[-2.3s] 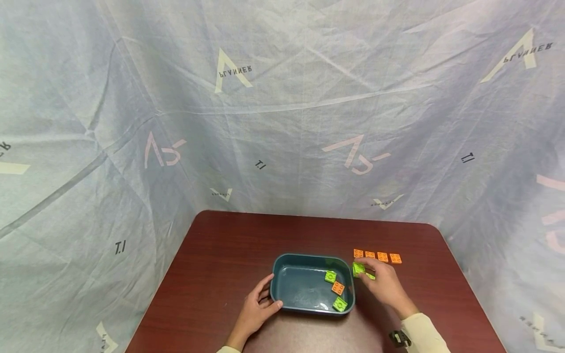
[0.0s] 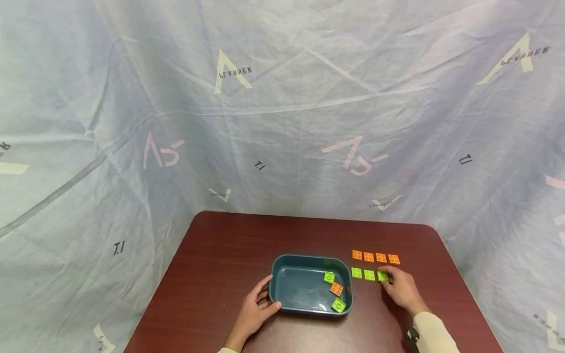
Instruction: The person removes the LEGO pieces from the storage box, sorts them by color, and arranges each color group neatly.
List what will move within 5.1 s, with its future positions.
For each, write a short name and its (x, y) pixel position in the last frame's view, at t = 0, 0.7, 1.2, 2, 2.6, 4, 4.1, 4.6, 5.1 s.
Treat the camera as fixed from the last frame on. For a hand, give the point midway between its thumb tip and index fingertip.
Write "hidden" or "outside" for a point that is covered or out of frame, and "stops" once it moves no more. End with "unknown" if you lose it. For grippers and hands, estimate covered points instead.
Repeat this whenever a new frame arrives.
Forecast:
green square LEGO brick: (329, 277) (329, 277) (329, 277) (329, 277) (329, 277) (324, 276) (322, 275) (320, 272) (321, 269)
right hand: (382, 277) (382, 275) (375, 269) (345, 267) (328, 271) (320, 275) (319, 276) (318, 271) (320, 269)

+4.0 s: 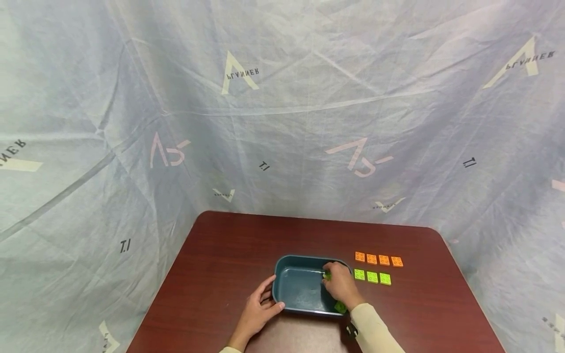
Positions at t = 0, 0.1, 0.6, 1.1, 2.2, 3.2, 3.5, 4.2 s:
green square LEGO brick: (327, 277) (325, 276) (323, 272) (324, 269) (348, 263) (380, 266) (391, 268) (399, 278)
right hand: (323, 276) (322, 277) (321, 272) (323, 269) (348, 266) (381, 266) (391, 269) (400, 279)

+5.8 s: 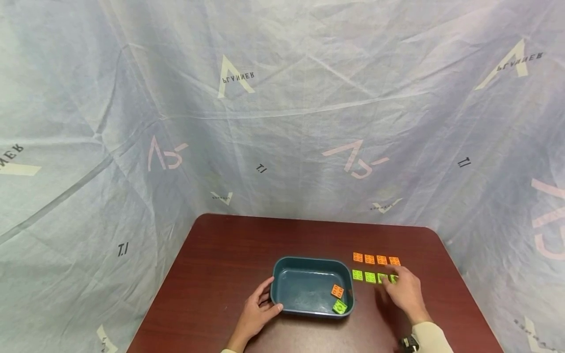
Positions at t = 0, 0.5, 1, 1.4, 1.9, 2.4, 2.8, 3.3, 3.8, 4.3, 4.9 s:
orange square LEGO brick: (337, 291) (337, 291) (337, 291) hidden hidden hidden (321, 288) (320, 287) (324, 279) (337, 267) (359, 257)
right hand: (385, 274) (359, 273) (334, 278) (324, 285) (324, 284) (323, 285) (319, 290) (319, 291) (321, 281) (335, 269) (361, 258)

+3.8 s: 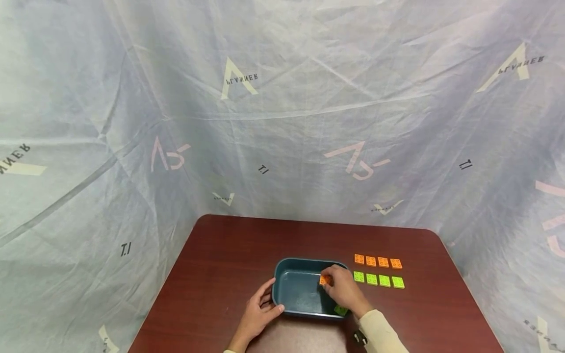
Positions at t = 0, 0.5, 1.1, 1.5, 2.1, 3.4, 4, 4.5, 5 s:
orange square LEGO brick: (326, 280) (339, 268) (360, 258) (382, 259) (399, 259) (411, 266) stops
right hand: (323, 282) (336, 270) (363, 259) (382, 259) (400, 261) (413, 267) (406, 263) (384, 260) (360, 269)

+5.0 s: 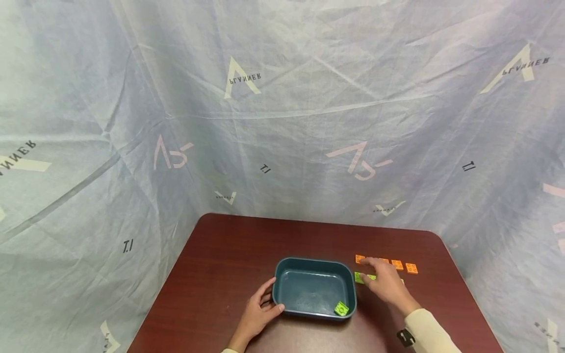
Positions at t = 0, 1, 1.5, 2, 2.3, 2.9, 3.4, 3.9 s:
green square LEGO brick: (342, 309) (342, 309) (337, 309) (333, 309) (330, 306) (324, 298) (322, 293) (335, 281)
right hand: (361, 270) (331, 300) (329, 305) (329, 307) (328, 306) (319, 299) (322, 297) (335, 283)

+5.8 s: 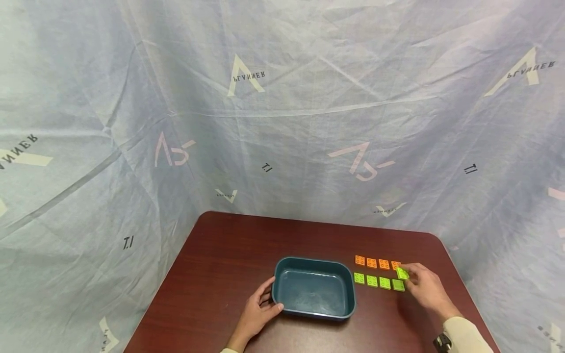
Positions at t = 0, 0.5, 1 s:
green square LEGO brick: (403, 274) (410, 277) (414, 285)
right hand: (405, 275) (414, 280) (419, 287)

